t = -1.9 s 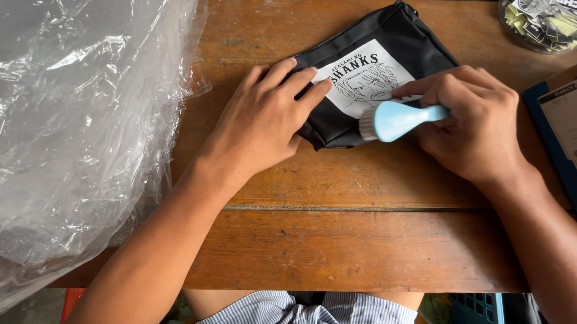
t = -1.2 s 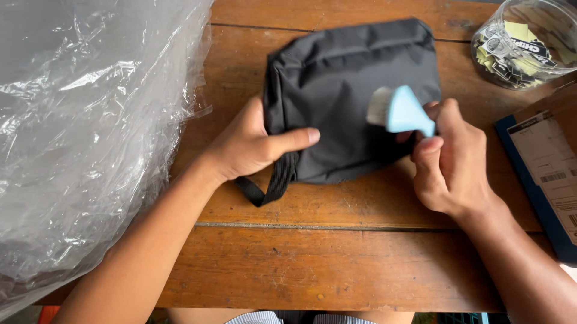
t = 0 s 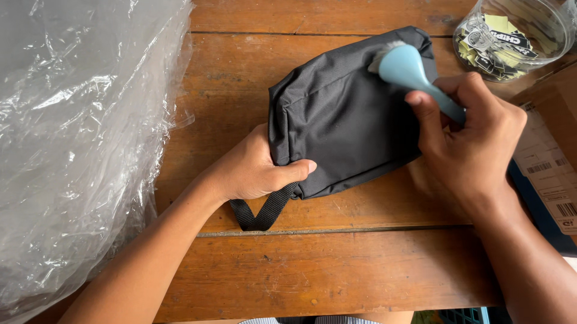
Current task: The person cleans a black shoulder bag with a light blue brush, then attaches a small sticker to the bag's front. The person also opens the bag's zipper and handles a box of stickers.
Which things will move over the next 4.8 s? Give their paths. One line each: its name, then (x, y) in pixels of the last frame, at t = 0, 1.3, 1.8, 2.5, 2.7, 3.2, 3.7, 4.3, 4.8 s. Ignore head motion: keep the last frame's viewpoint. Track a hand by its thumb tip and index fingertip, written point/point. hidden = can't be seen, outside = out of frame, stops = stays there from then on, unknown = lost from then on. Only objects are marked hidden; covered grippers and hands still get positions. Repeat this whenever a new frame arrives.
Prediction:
black pouch bag with white print: (350, 112) (332, 89) (334, 98) (337, 101) (335, 101) (337, 101) (348, 93) stops
light blue brush: (415, 77) (367, 125) (399, 84) (360, 99) (413, 61) (393, 74) (360, 108) (389, 121) (450, 56)
left hand: (311, 169)/(284, 166) (309, 141)/(315, 121) (306, 146)/(310, 121) (306, 148)/(298, 143) (306, 149)/(294, 151) (316, 155)/(312, 136) (321, 189)/(321, 150) (319, 177)/(317, 132) (320, 172)/(310, 118)
right hand: (415, 92)/(442, 109) (385, 142)/(403, 148) (402, 98)/(417, 95) (383, 127)/(387, 108) (421, 93)/(430, 80) (407, 112)/(419, 90) (375, 129)/(385, 119) (411, 135)/(409, 131) (456, 80)/(480, 57)

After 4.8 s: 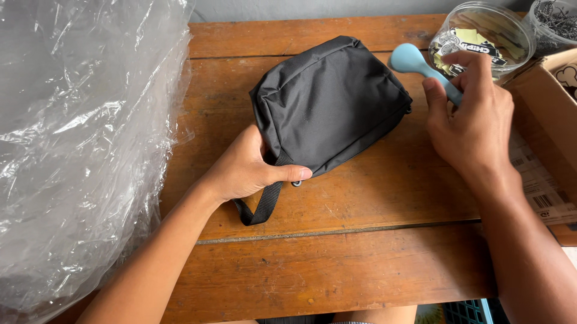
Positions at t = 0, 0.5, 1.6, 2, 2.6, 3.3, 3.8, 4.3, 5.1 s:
black pouch bag with white print: (330, 106) (295, 89) (266, 119) (262, 113) (266, 89) (281, 103) (289, 109) (284, 131) (275, 149)
light blue brush: (424, 68) (400, 79) (376, 102) (354, 122) (360, 110) (348, 123) (338, 150) (356, 156) (367, 140)
left hand: (311, 178)/(301, 130) (213, 116)/(220, 52) (314, 180)/(303, 124) (293, 194)/(299, 151) (256, 137)/(274, 133) (277, 139)/(246, 130) (286, 164)/(283, 171) (281, 200)/(267, 202) (287, 199)/(286, 203)
right hand: (431, 89)/(450, 68) (416, 95)/(416, 96) (391, 115)/(391, 103) (375, 127)/(371, 123) (377, 122)/(378, 115) (354, 139)/(356, 108) (357, 157)/(343, 143) (366, 159)/(349, 153) (380, 169)/(369, 170)

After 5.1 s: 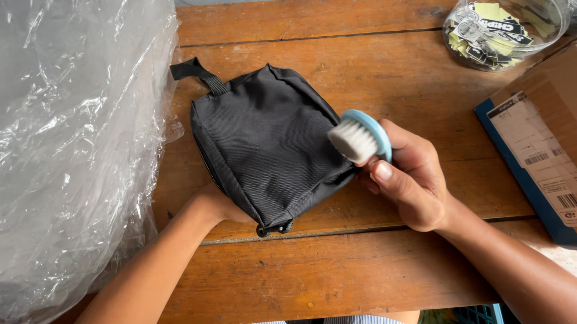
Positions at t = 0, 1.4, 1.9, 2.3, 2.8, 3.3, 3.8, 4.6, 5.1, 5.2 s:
black pouch bag with white print: (270, 144) (277, 140) (276, 133) (274, 130) (277, 127) (277, 125) (280, 126) (272, 124) (263, 120) (264, 120)
light blue brush: (364, 140) (357, 179) (350, 197) (398, 110) (377, 151) (362, 162) (342, 185) (362, 137) (385, 104) (386, 102)
left hand: (284, 198)/(282, 201) (273, 196)/(271, 198) (273, 196)/(269, 198) (275, 198)/(272, 199) (276, 199)/(272, 201) (278, 199)/(273, 201) (279, 198)/(274, 200) (287, 199)/(280, 200) stops
right hand: (378, 174)/(367, 172) (390, 180)/(396, 177) (385, 208)/(393, 190) (432, 137)/(438, 134) (410, 164)/(420, 157) (393, 175)/(404, 166) (369, 196)/(380, 186) (383, 150)/(401, 151) (401, 117)/(427, 135) (401, 115)/(422, 131)

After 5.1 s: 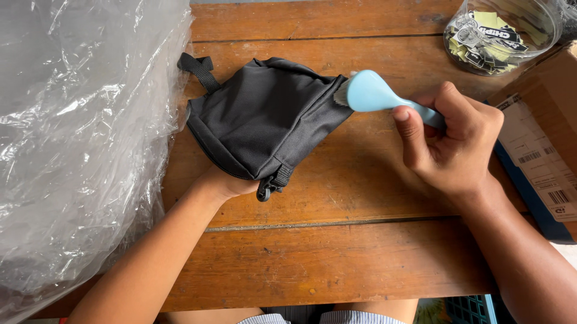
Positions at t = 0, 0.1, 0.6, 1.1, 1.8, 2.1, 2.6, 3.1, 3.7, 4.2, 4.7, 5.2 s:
black pouch bag with white print: (266, 117) (267, 117) (271, 116) (286, 125) (313, 145) (314, 146) (313, 148) (282, 125) (281, 122) (322, 96) (310, 87) (303, 81)
light blue brush: (388, 99) (388, 97) (365, 131) (344, 179) (308, 212) (317, 178) (310, 166) (304, 169) (325, 160) (430, 64) (484, 36) (389, 65)
left hand: (290, 195)/(283, 196) (290, 195)/(283, 196) (289, 196)/(282, 198) (289, 192)/(281, 194) (319, 197)/(306, 201) (331, 216)/(316, 220) (353, 200)/(365, 195) (320, 172)/(322, 174) (288, 179)/(283, 184) (275, 122)/(274, 109) (279, 112)/(276, 91) (256, 107)/(262, 82)
right hand: (402, 111)/(426, 129) (402, 109)/(421, 125) (387, 144)/(403, 147) (367, 182)/(385, 182) (322, 215)/(337, 206) (334, 187)/(347, 184) (332, 178)/(344, 173) (302, 236)/(322, 166) (346, 170)/(334, 155) (398, 116)/(413, 102) (423, 100)/(460, 56) (406, 115)/(406, 90)

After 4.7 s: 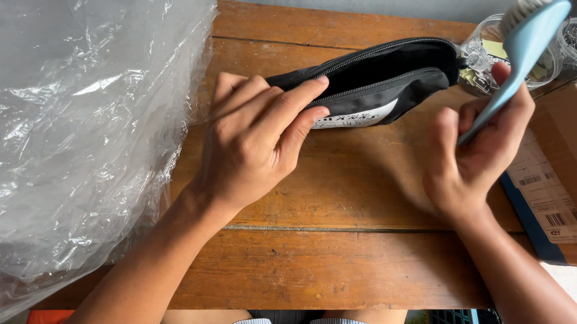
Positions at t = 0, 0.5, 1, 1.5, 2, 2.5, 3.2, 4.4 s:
black pouch bag with white print: (361, 88) (357, 81) (348, 83) (346, 89) (318, 92) (315, 104) (326, 129) (325, 129)
light blue brush: (521, 59) (422, 77) (383, 102) (374, 103) (389, 87) (377, 98) (375, 118) (391, 122)
left hand: (325, 110)/(325, 89) (305, 103)/(315, 78) (294, 94)/(311, 81) (293, 93)/(306, 82) (285, 87)/(301, 80) (282, 83)/(297, 76) (297, 138)/(285, 109) (295, 138)/(285, 113)
right hand: (454, 113)/(494, 75) (436, 127)/(434, 103) (406, 142)/(403, 128) (402, 142)/(396, 121) (410, 119)/(402, 116) (401, 132)/(393, 125) (398, 135)/(393, 128) (421, 133)/(415, 120)

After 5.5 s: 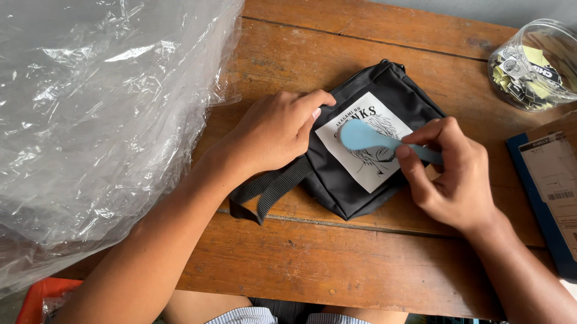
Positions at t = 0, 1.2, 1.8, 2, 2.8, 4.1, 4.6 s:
black pouch bag with white print: (365, 140) (371, 146) (374, 148) (370, 149) (367, 145) (357, 144) (357, 144)
light blue brush: (380, 141) (424, 97) (442, 97) (424, 105) (435, 117) (464, 99) (469, 110)
left hand: (312, 118)/(331, 109) (304, 128)/(335, 110) (307, 127)/(337, 110) (313, 126)/(336, 111) (305, 119)/(327, 105) (285, 121)/(322, 92) (287, 121)/(321, 93)
right hand: (405, 155)/(414, 149) (449, 118)/(458, 120) (469, 114)/(478, 120) (443, 121)/(453, 123) (465, 124)/(477, 133) (476, 101)/(498, 123) (500, 91)/(517, 128)

